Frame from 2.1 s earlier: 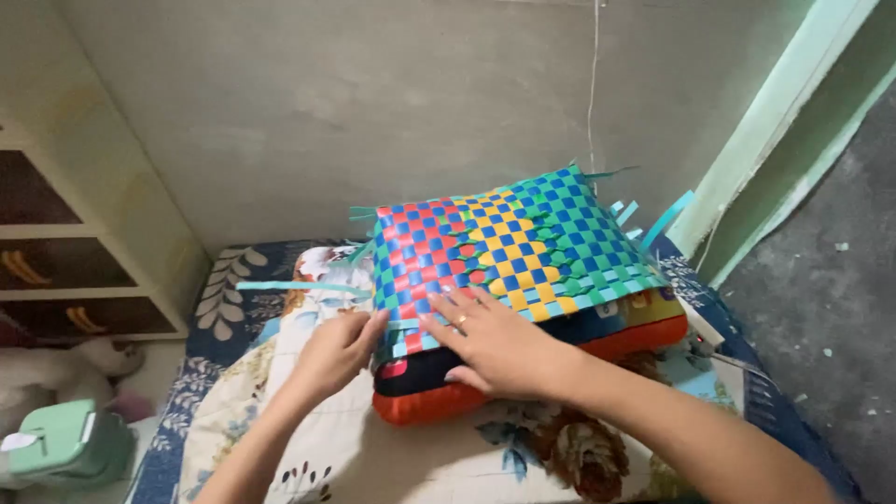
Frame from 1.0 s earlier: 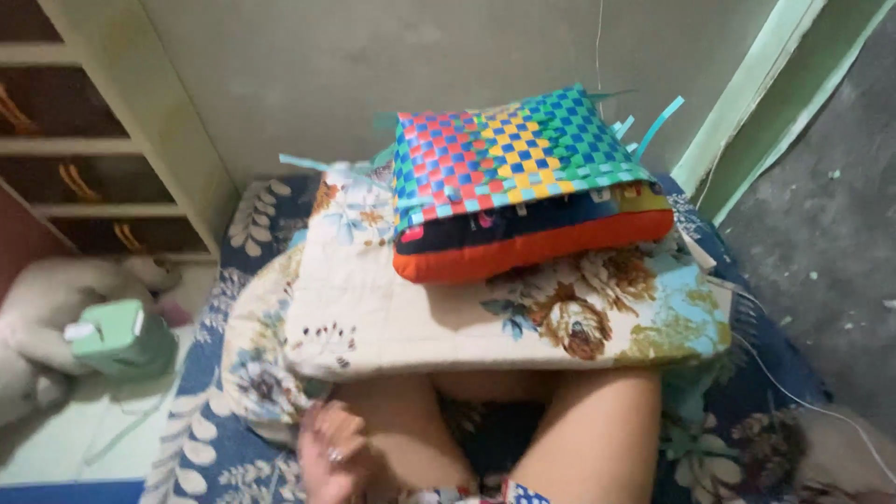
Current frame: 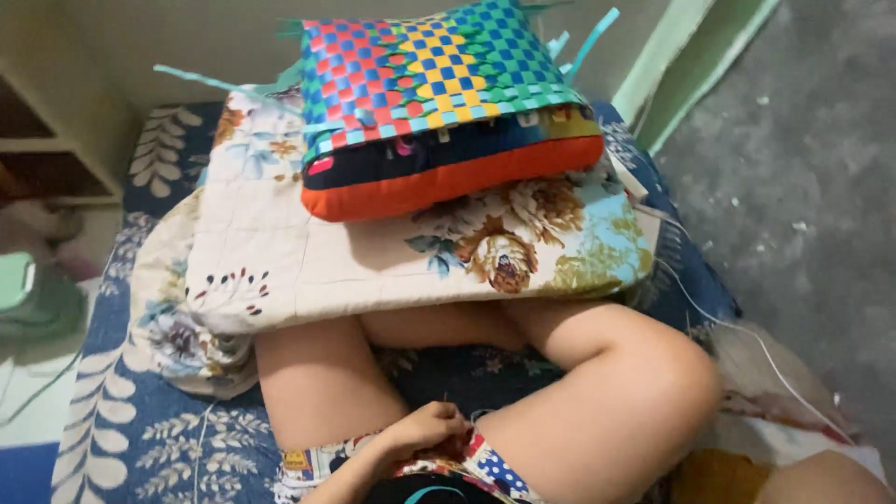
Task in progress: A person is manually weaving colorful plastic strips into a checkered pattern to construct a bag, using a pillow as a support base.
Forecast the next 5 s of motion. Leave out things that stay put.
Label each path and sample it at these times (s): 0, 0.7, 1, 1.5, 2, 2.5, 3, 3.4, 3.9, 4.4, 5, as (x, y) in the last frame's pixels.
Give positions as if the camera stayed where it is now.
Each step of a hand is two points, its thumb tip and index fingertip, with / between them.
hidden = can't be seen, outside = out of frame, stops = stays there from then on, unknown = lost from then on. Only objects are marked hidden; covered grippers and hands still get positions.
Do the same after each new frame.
colorful checkered woven bag: (434, 73) (434, 73) (434, 73) (434, 73) (434, 73) (434, 73) (431, 28) (439, 61) (444, 71) (457, 67) (458, 50)
orange-edged navy pillow: (455, 160) (455, 160) (455, 160) (455, 160) (455, 160) (455, 160) (459, 146) (447, 156) (434, 177) (412, 189) (402, 206)
long turquoise plastic strip: (589, 42) (589, 42) (589, 42) (589, 42) (589, 42) (589, 42) (589, 42) (589, 42) (589, 42) (589, 42) (618, 78)
left hand: (463, 425)/(464, 437) (417, 405)/(419, 405) (449, 378)/(440, 376) (440, 427)/(434, 421) (435, 410)/(429, 397) (387, 341)/(409, 335) (485, 218)/(474, 180) (475, 180)/(454, 160) (529, 180)/(540, 150) (542, 177)/(555, 136) (568, 201)/(566, 180)

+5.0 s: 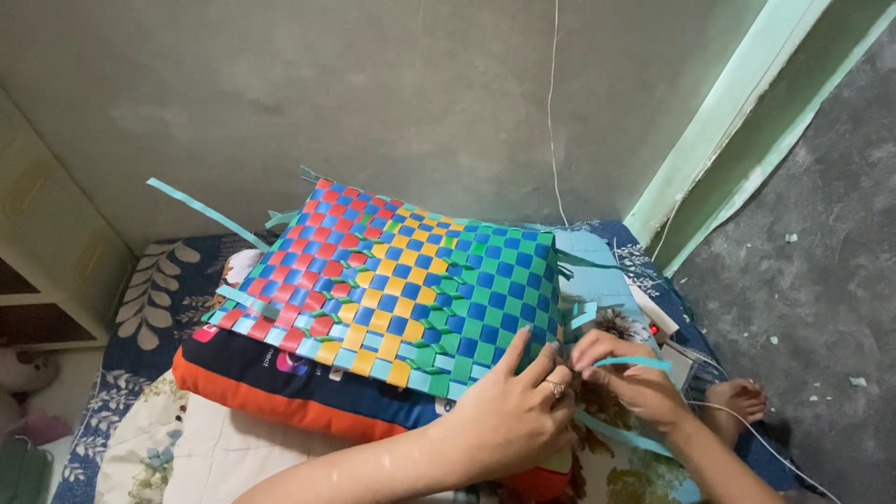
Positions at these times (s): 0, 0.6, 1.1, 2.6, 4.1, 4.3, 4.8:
long turquoise plastic strip: (627, 361) (628, 355) (797, 377) (646, 362) (641, 390) (664, 399) (522, 320)
left hand: (572, 429)/(567, 390) (572, 421)/(564, 388) (561, 431)/(560, 388) (532, 412)/(534, 326) (560, 348)/(526, 310) (559, 347)/(530, 325) (476, 267)/(449, 305)
right hand: (583, 376)/(579, 376) (626, 361)/(615, 362) (816, 381)/(831, 345) (583, 369)/(586, 379) (579, 372)/(570, 377) (577, 369)/(574, 379) (570, 365)/(574, 371)

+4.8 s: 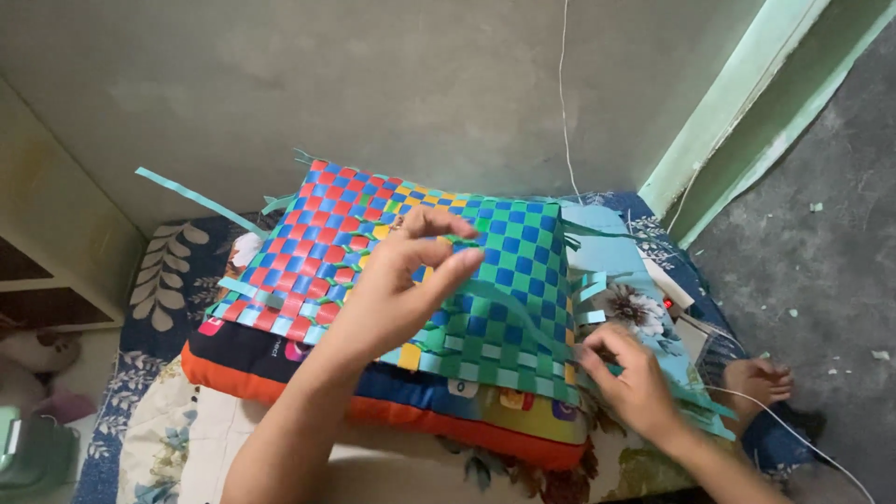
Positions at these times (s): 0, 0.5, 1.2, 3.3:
long turquoise plastic strip: (525, 316) (546, 340) (559, 345) (581, 321)
left hand: (478, 257)/(451, 296) (509, 315)/(492, 321) (449, 419)/(510, 309) outside
right hand: (580, 353)/(584, 359) (555, 361)/(545, 352) (573, 363)/(566, 356) (579, 331)/(577, 328)

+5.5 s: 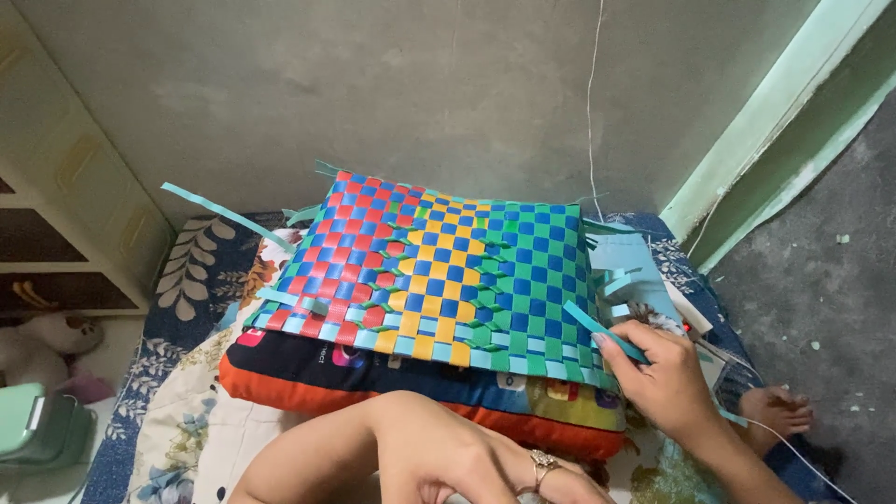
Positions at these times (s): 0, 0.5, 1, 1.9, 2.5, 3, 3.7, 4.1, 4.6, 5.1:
colorful checkered woven bag: (442, 273) (442, 273) (442, 273) (437, 268) (438, 271) (437, 268) (432, 267) stops
long turquoise plastic strip: (605, 332) (606, 327) (607, 330) (606, 344) (611, 343) (600, 339) (612, 340) (599, 350) stops
right hand: (602, 344)/(600, 340) (606, 342)/(600, 340) (606, 341)/(600, 340) (601, 338)/(603, 357) (617, 333)/(624, 347) (603, 333)/(609, 348) (590, 335)/(599, 343) (568, 335)/(576, 342) stops

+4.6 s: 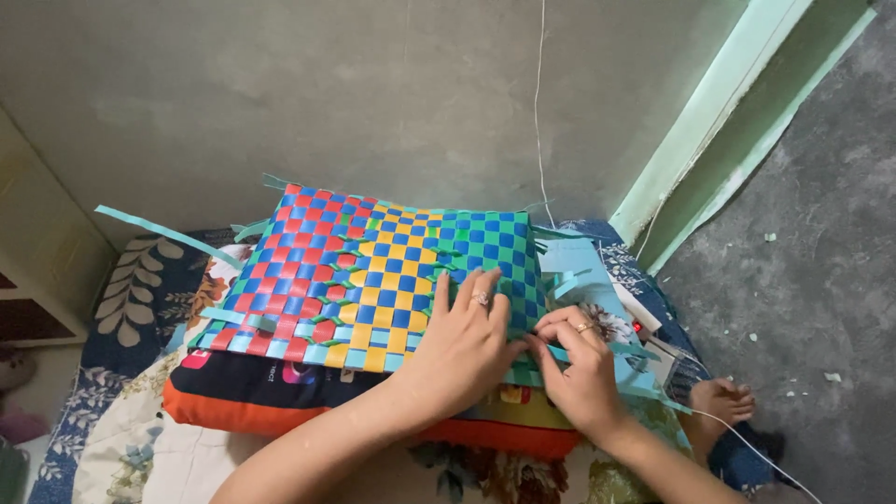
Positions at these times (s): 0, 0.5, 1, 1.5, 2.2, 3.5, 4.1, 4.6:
long turquoise plastic strip: (560, 354) (562, 352) (562, 352) (475, 314) (416, 283) (565, 341) (517, 331) (561, 381)
left hand: (524, 340)/(498, 301) (522, 338)/(488, 295) (513, 336)/(497, 333) (435, 269)/(428, 285) (332, 218)/(332, 266) (476, 388)/(477, 305) (472, 386)/(463, 295) (493, 353)/(453, 318)
right hand: (533, 342)/(539, 343) (533, 339)/(543, 346) (536, 341)/(545, 346) (508, 402)/(518, 331) (521, 393)/(525, 351) (575, 340)/(575, 349) (516, 328)/(529, 344) (506, 340)/(516, 358)

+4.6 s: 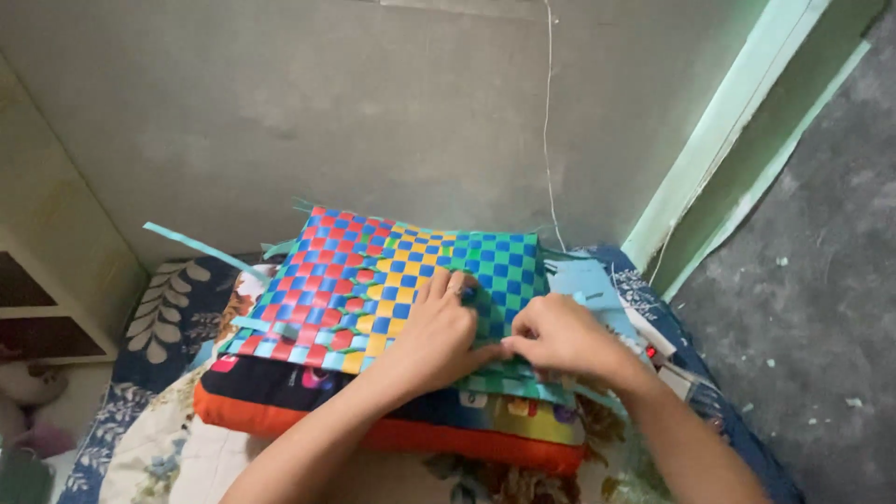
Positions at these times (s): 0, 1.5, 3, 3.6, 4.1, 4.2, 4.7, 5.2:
long turquoise plastic strip: (567, 384) (409, 260) (545, 337) (524, 336) (510, 336) (517, 339) (510, 339) (401, 305)
left hand: (504, 357)/(466, 326) (340, 210)/(343, 247) (464, 400)/(455, 332) (457, 387)/(455, 326) (469, 387)/(450, 328) (479, 377)/(450, 316) (483, 331)/(442, 298) (359, 258)/(371, 279)
right hand: (516, 345)/(525, 362) (493, 421)/(476, 384) (542, 321)/(549, 341) (528, 332)/(550, 350) (504, 331)/(526, 349) (525, 332)/(536, 346) (497, 337)/(509, 350) (496, 333)/(513, 331)

